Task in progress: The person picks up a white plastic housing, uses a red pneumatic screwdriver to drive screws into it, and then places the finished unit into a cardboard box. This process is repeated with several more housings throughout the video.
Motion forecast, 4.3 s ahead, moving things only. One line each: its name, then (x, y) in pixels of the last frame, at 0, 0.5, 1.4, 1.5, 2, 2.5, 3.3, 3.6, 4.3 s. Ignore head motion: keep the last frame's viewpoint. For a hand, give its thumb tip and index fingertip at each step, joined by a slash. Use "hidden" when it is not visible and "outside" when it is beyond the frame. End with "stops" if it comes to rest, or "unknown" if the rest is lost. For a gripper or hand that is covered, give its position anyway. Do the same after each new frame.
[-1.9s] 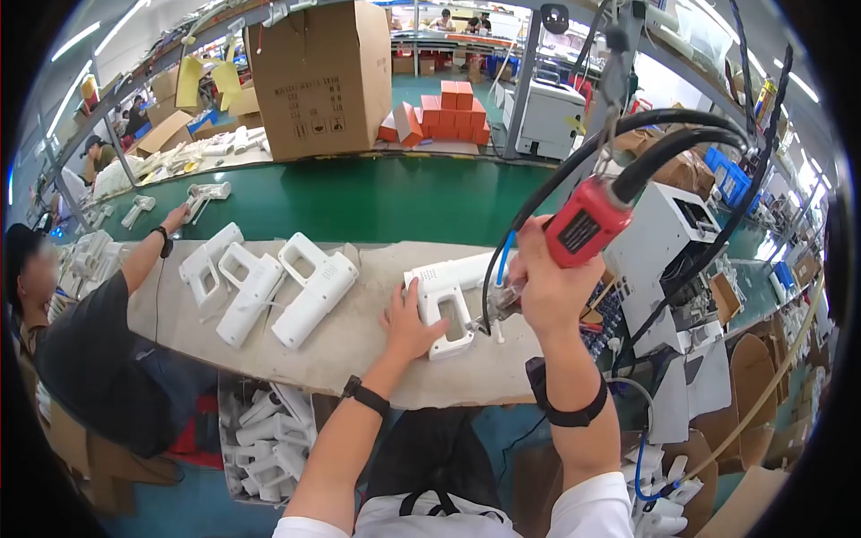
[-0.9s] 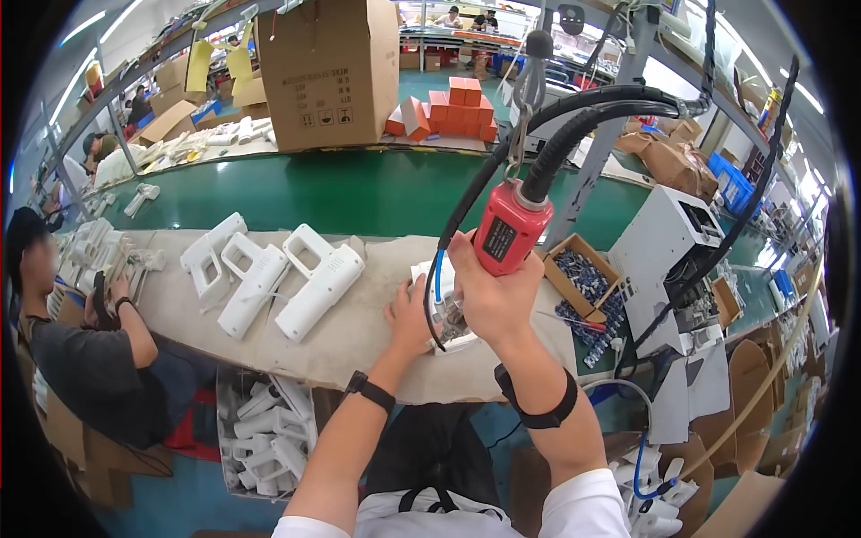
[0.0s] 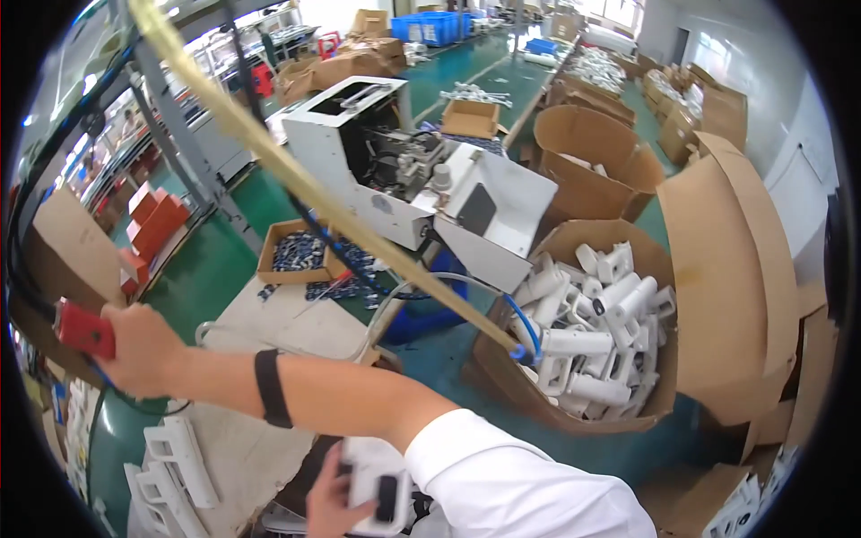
red pneumatic screwdriver: (97, 339) (111, 348) (148, 308) (156, 300) (173, 316) (162, 316) (139, 317) (141, 324) (144, 326)
white plastic gun-shaped housing: (377, 487) (591, 351) hidden hidden hidden hidden hidden hidden hidden
white plastic gun-shaped housing: (183, 459) (183, 459) (229, 421) (235, 423) (243, 430) (246, 433) (261, 419) (269, 404) (268, 398)
left hand: (378, 506)/(340, 448) (370, 485)/(373, 474) (270, 424)/(247, 396) (273, 413)/(248, 385) (277, 407)/(253, 397) (266, 397)/(247, 396) (268, 436)/(237, 419) (275, 420)/(244, 407) (274, 408)/(242, 403)
right hand: (103, 351)/(110, 332) (116, 364)/(126, 346) (128, 329)/(141, 329) (135, 323)/(149, 323) (154, 335)/(164, 338) (139, 336)/(154, 338) (121, 343)/(130, 345) (126, 344)/(138, 346) (130, 349)/(140, 349)

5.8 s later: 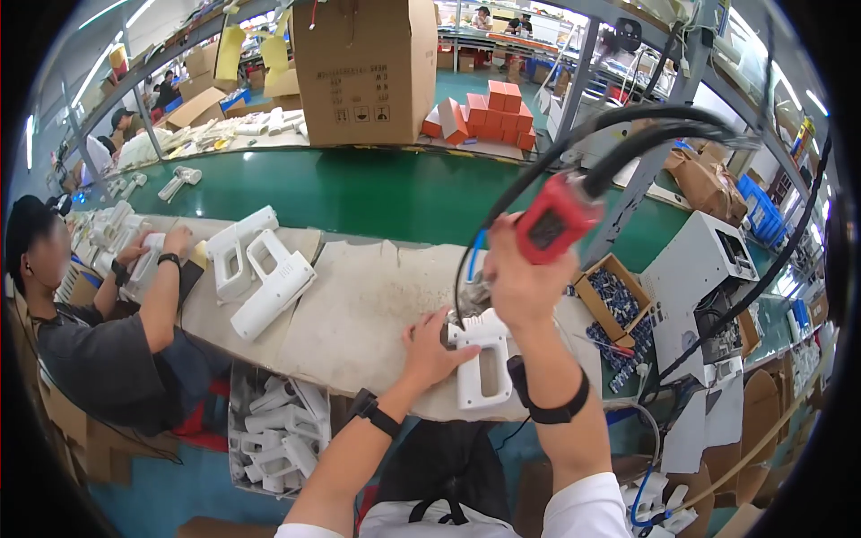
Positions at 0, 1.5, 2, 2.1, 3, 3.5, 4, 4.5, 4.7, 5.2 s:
red pneumatic screwdriver: (542, 231) (615, 260) (554, 280) (559, 280) (555, 271) (591, 267) (606, 280) (580, 277) (557, 277) (511, 280)
white plastic gun-shaped housing: (480, 346) (482, 311) (484, 308) (482, 308) (470, 307) (481, 322) stops
left hand: (478, 354)/(448, 315) (475, 333)/(446, 289) (475, 330)/(450, 286) (473, 328)/(448, 285) (473, 324)/(448, 285) (466, 371)/(473, 355) (462, 368)/(477, 355) (454, 356)/(467, 338) (454, 328)/(444, 309) (460, 326)/(450, 312)
right hand: (497, 218)/(501, 228) (561, 240)/(564, 248) (524, 271)/(526, 280) (527, 269)/(529, 276) (510, 268)/(508, 272) (537, 257)/(535, 264) (545, 266)/(544, 272) (527, 267)/(523, 277) (511, 267)/(509, 279) (475, 278)/(481, 287)

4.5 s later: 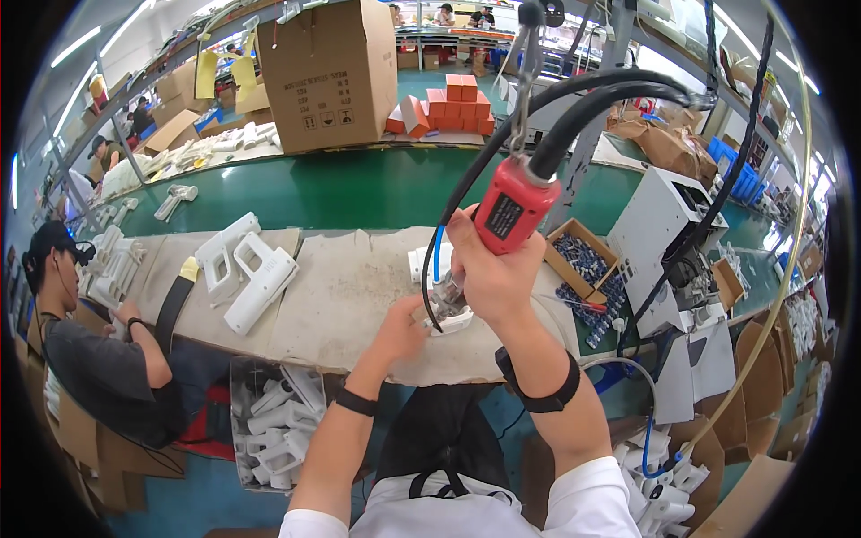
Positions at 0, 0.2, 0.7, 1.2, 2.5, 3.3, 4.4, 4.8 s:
red pneumatic screwdriver: (503, 218) (491, 225) (458, 239) (506, 215) (537, 230) (457, 248) (461, 194) (537, 226)
white plastic gun-shaped housing: (430, 276) (430, 276) (434, 276) (438, 275) (438, 275) (444, 274) (641, 513) hidden
left hand: (428, 327)/(438, 307) (427, 303)/(417, 286) (435, 302)/(423, 290) (444, 339)/(449, 312) (433, 326)/(434, 314) (435, 301)/(424, 290) (573, 496)/(585, 479) (326, 334)/(313, 292)
right hand: (452, 213)/(455, 225) (447, 221)/(450, 234) (425, 240)/(433, 249) (456, 212)/(458, 229) (463, 226)/(470, 228) (419, 246)/(423, 253) (454, 209)/(468, 208) (496, 223)/(495, 222)

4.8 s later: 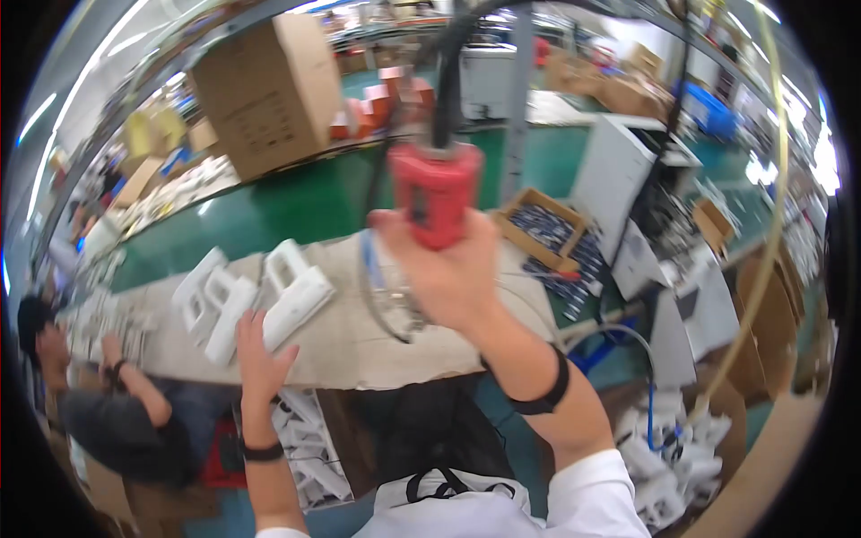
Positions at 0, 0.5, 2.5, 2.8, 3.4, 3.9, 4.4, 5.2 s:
red pneumatic screwdriver: (430, 208) (486, 207) (463, 200) (420, 187) (416, 204) (410, 226) (459, 184) (492, 245)
white plastic gun-shaped housing: (296, 297) (343, 315) (372, 334) (397, 329) (398, 328) (403, 327) (400, 320) (403, 316)
left hand: (290, 355)/(268, 318) (380, 361)/(369, 318) (371, 352)/(352, 311) (401, 345)/(376, 316) (407, 341)/(377, 308) (413, 335)/(395, 294) (392, 344)/(350, 294) (394, 347)/(352, 300)
right hand: (379, 217)/(384, 215) (401, 218)/(413, 224) (384, 195)/(394, 209) (343, 188)/(352, 203) (341, 202)/(349, 212) (351, 227)/(361, 237) (370, 187)/(382, 192) (455, 225)/(419, 210)

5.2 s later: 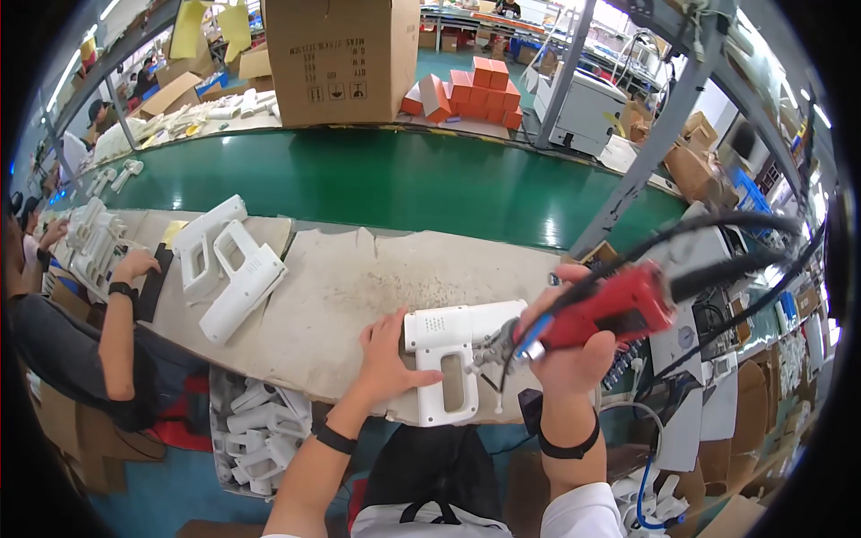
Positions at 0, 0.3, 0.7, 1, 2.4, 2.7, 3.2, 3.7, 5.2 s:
red pneumatic screwdriver: (592, 312) (569, 334) (551, 313) (546, 312) (660, 345) (635, 280) (597, 294) stops
white plastic gun-shaped housing: (453, 343) (456, 346) (456, 347) (459, 346) (452, 352) (440, 349) (394, 361) (388, 366) (388, 436)
left hand: (437, 376)/(403, 310) (438, 385)/(403, 316) (439, 389)/(407, 322) (442, 387)/(410, 320) (456, 424)/(459, 386) (417, 425)/(414, 399) (378, 449)/(361, 420) (366, 430)/(355, 408) (435, 515)/(396, 483)
right hand: (624, 314)/(572, 270) (614, 369)/(572, 322) (570, 361)/(551, 313) (559, 349)/(536, 315) (718, 335)/(617, 293) (657, 279)/(628, 252) (382, 434)/(382, 423) (384, 427)/(373, 432) (418, 506)/(408, 471)

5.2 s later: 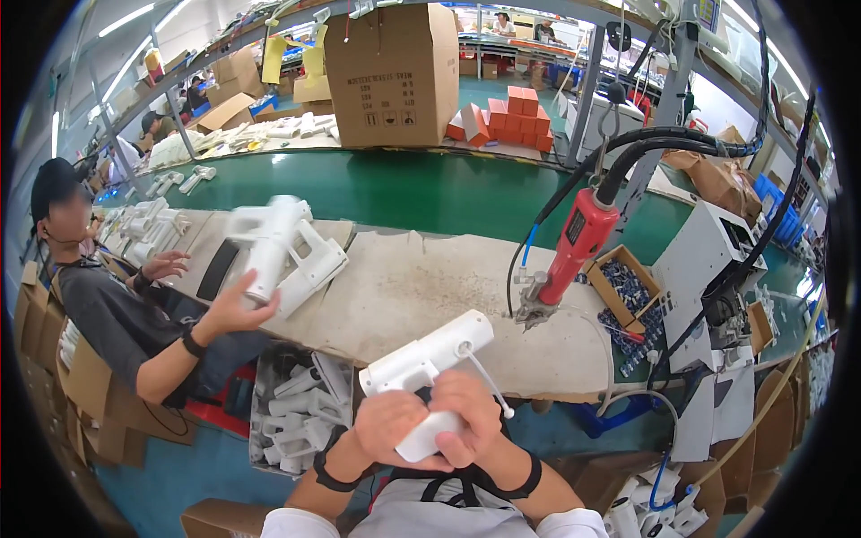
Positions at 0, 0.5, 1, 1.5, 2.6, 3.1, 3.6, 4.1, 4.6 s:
red pneumatic screwdriver: (577, 246) (577, 246) (577, 246) (577, 246) (572, 236) (536, 242) (521, 192) (486, 205) (519, 194)
white plastic gun-shaped housing: (424, 367) (403, 370) (407, 361) (391, 348) (483, 322) (486, 321) stops
left hand: (453, 456)/(425, 410) (369, 423)/(394, 413) (401, 431)/(401, 407) (398, 410)/(385, 391) (484, 351)/(455, 325) (488, 354)/(457, 327) (482, 335)/(453, 297) (483, 335)/(456, 299) (480, 312)/(463, 290)
right hand: (440, 429)/(436, 397) (392, 469)/(396, 449) (405, 397)/(410, 386) (506, 379)/(535, 352) (544, 228)/(538, 228) (510, 236)/(514, 245) (491, 183)/(494, 203) (461, 194)/(468, 212) (490, 186)/(485, 206)

